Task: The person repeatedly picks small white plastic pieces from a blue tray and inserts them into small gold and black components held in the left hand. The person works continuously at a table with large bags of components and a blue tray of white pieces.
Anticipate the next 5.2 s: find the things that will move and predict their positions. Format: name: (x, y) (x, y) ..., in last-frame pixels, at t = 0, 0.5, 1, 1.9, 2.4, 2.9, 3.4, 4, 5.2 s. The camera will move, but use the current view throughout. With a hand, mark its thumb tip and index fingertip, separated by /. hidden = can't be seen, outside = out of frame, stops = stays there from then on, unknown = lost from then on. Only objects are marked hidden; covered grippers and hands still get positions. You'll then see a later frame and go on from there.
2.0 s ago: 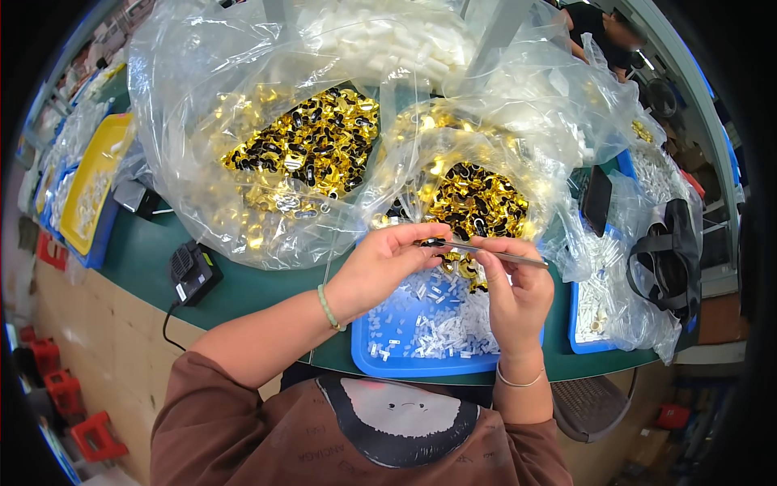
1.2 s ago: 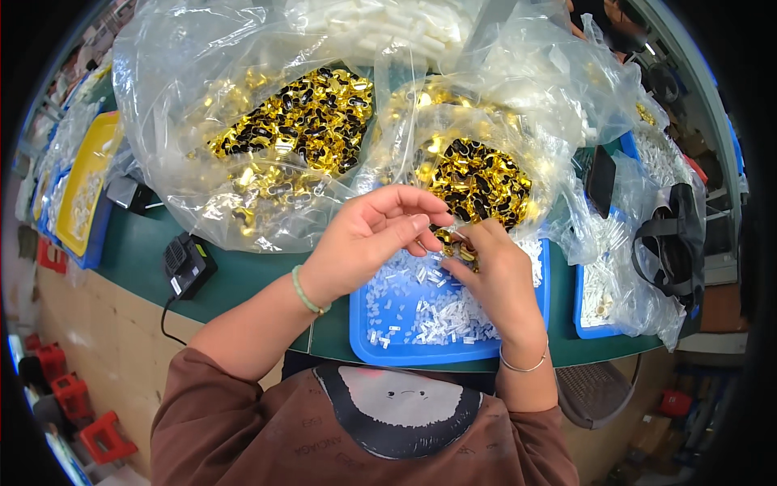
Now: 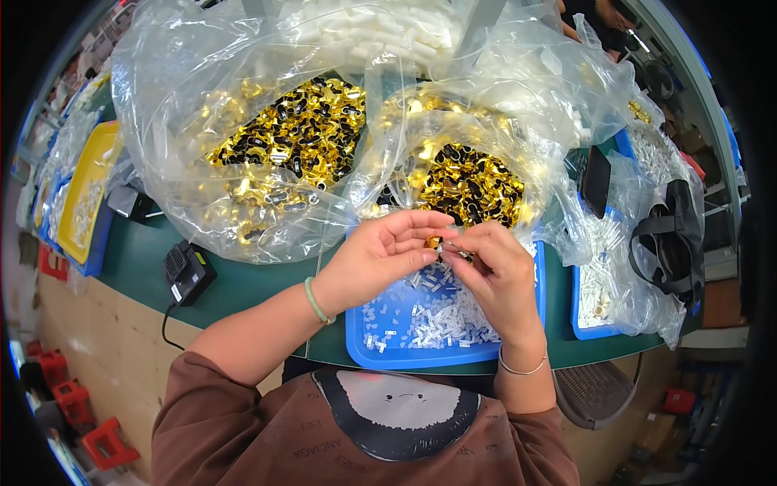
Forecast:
metal tweezers: (466, 248) (475, 243) (451, 269) (484, 244) (471, 245) (465, 247) (452, 251) stops
left hand: (433, 256)/(445, 220) (425, 276)/(442, 271) (412, 223)/(432, 204) (431, 242)/(444, 229) (421, 230)/(442, 222) (421, 228)/(440, 225) (422, 233)/(440, 227) stops
right hand: (452, 260)/(455, 244) (470, 256)/(472, 242) (446, 285)/(448, 268) (457, 256)/(463, 250) (454, 250)/(461, 239) (448, 250)/(457, 243) (444, 253)/(454, 244) stops

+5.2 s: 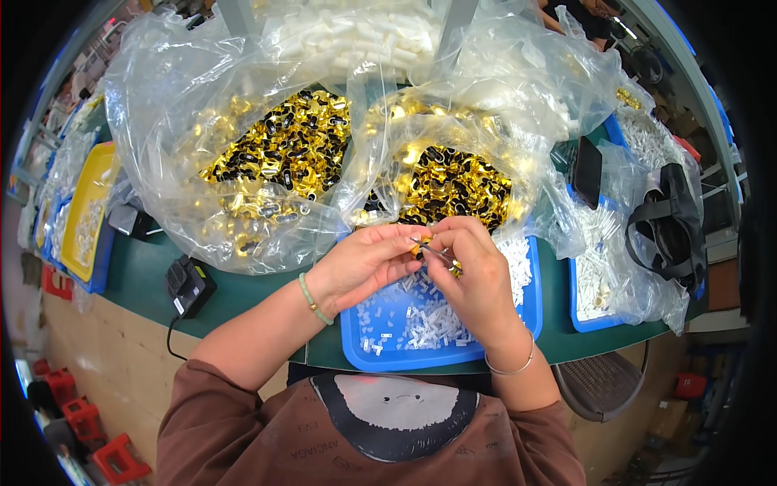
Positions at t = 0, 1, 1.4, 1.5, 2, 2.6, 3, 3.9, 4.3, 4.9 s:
metal tweezers: (437, 253) (451, 251) (442, 257) (443, 257) (446, 256) (449, 256) (446, 258) (483, 235) (475, 234) (437, 274)
gold and black component: (420, 247) (426, 247) (417, 249) (419, 248) (421, 254) (425, 253) (419, 250) (412, 220) (414, 227) (401, 220)
left hand: (408, 237)/(427, 233) (417, 246)/(429, 237) (419, 257)/(427, 243) (419, 257)/(431, 243) (420, 256)/(437, 248) (418, 252)/(439, 243) (416, 254)/(434, 244) (406, 227)/(422, 207) (411, 236)/(424, 214) (406, 227)/(417, 214)
right hand: (430, 256)/(441, 247) (434, 258)/(437, 238) (429, 270)/(432, 248) (430, 270)/(432, 246) (428, 269)/(433, 247) (427, 267)/(435, 246) (428, 269)/(434, 247) (467, 238)/(467, 222) (460, 236)/(460, 223) (448, 285)/(442, 272)

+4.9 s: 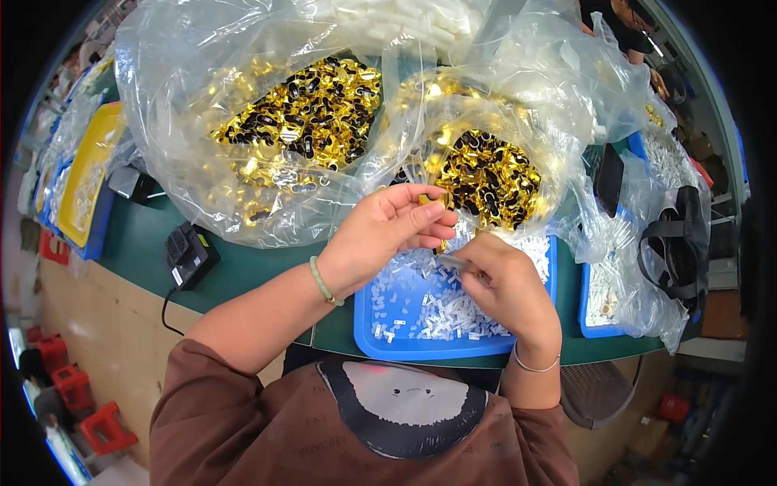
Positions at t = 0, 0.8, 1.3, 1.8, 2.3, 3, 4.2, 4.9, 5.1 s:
metal tweezers: (459, 262) (449, 271) (494, 242) (506, 233) (501, 235) (502, 244) (487, 266) (475, 252) (457, 255)
gold and black component: (429, 202) (440, 205) (445, 213) (456, 229) (456, 226) (456, 230) (449, 226) (446, 221) (446, 220)
left hand: (434, 210)/(445, 197) (429, 210)/(435, 193) (438, 219)/(452, 205) (451, 234)/(458, 218) (449, 242)/(455, 219) (446, 245)/(451, 220) (443, 241)/(445, 215) (430, 253)/(453, 238) (428, 249)/(445, 234)
right hand: (468, 275)/(464, 261) (449, 284)/(454, 269) (470, 245)/(474, 229) (477, 237)/(476, 224) (477, 240)/(478, 230) (477, 244)/(481, 233) (472, 240)/(474, 227) (478, 259)/(480, 242) (456, 276)/(459, 258)

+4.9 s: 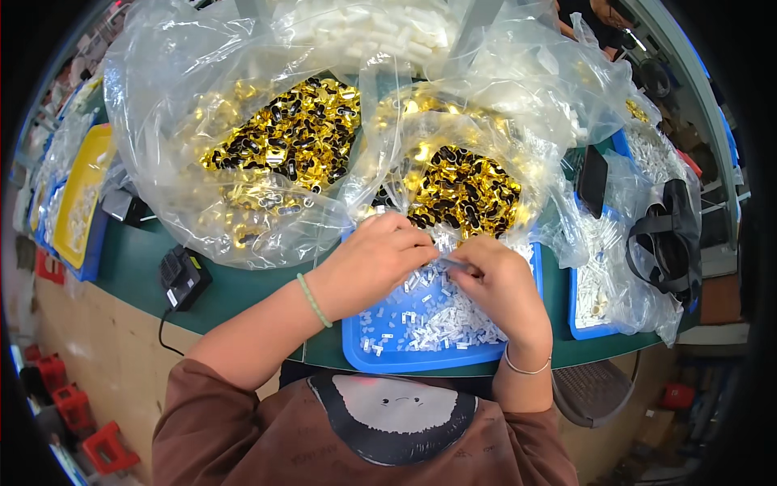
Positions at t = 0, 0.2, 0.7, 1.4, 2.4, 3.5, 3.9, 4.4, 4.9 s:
metal tweezers: (459, 265) (441, 269) (466, 250) (466, 252) (470, 250) (484, 265) (481, 273) (462, 247) (424, 282)
gold and black component: (428, 237) (427, 235) (426, 232) (433, 235) (435, 232) (438, 243) (437, 244) (419, 211) (418, 217)
left hand: (414, 268)/(436, 252) (413, 265)/(428, 249) (422, 248)/(431, 218) (426, 248)/(434, 227) (423, 233)/(435, 225) (438, 248)/(450, 239) (436, 248)/(450, 243) (416, 219)/(432, 210) (415, 227)/(428, 208)
right hand: (463, 271)/(463, 255) (441, 289)/(443, 271) (450, 265)/(453, 253) (450, 263)/(451, 247) (454, 252)/(461, 235) (459, 254)/(470, 248) (454, 257)/(467, 252) (451, 263)/(456, 250) (432, 292)/(434, 282)

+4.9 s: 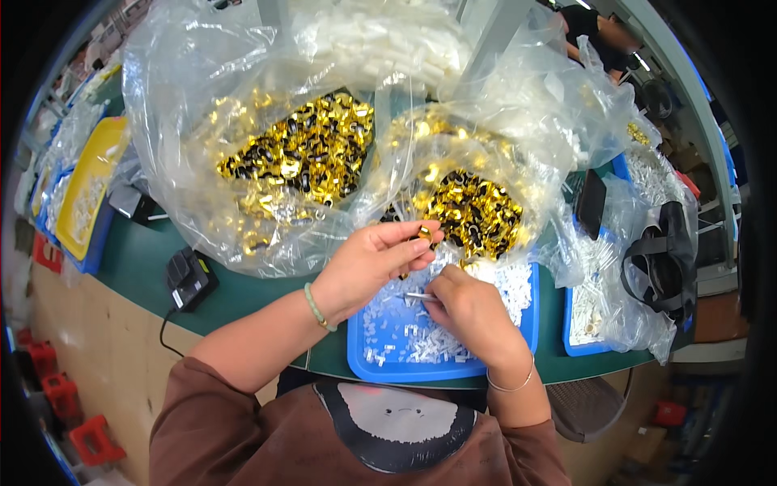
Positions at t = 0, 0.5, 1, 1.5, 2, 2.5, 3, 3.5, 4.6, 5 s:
metal tweezers: (426, 296) (435, 306) (495, 268) (462, 274) (469, 267) (455, 271) (472, 271) (462, 281) (514, 264) (492, 272)
gold and black component: (425, 234) (434, 246) (442, 245) (442, 255) (443, 255) (441, 254) (439, 253) (436, 265) (431, 257) (431, 249)
left hand: (422, 244)/(434, 226) (416, 239)/(432, 226) (427, 250)/(439, 230) (432, 261)/(444, 240) (431, 257)/(442, 239) (427, 261)/(438, 242) (424, 254)/(436, 242) (428, 267)/(439, 255) (423, 259)/(441, 250) (420, 251)/(438, 238)
right hand: (434, 307)/(436, 297) (441, 309)/(443, 297) (461, 273)/(463, 261) (459, 271)/(462, 259) (453, 269)/(465, 255) (446, 271)/(463, 260) (458, 274)/(456, 246) (452, 282)/(446, 261) (486, 266)/(491, 251) (466, 274)/(472, 261)

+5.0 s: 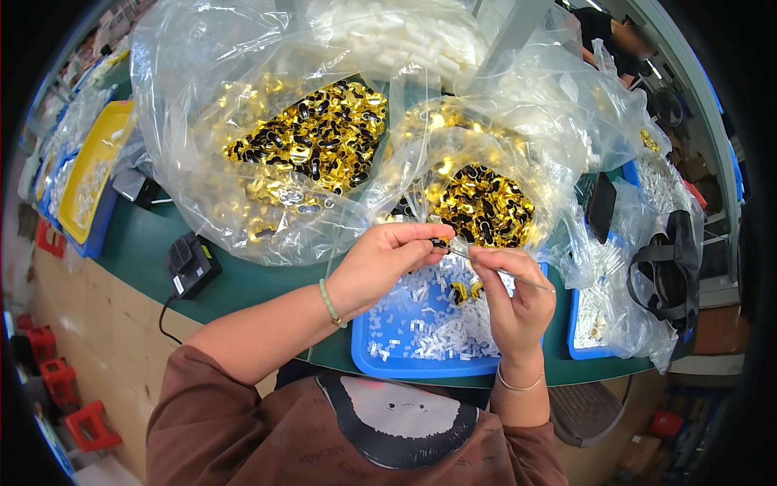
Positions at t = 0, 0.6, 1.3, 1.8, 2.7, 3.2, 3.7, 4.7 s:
metal tweezers: (503, 270) (501, 262) (457, 275) (481, 265) (497, 264) (472, 265) (473, 256) (467, 254)
gold and black component: hidden hidden (464, 290) (465, 261) (448, 249) (446, 259) (450, 257) (446, 262)
left hand: (429, 245)/(447, 233) (435, 249)/(450, 233) (363, 174)/(404, 164) (447, 268)/(461, 242) (433, 241)/(454, 232) (438, 246)/(454, 247) stops
right hand: (475, 270)/(482, 257) (479, 261)/(485, 248) (462, 299)/(468, 278) (461, 275)/(466, 249) (475, 264)/(474, 247) (463, 268)/(469, 241) (459, 266)/(469, 249) (458, 271)/(467, 261)

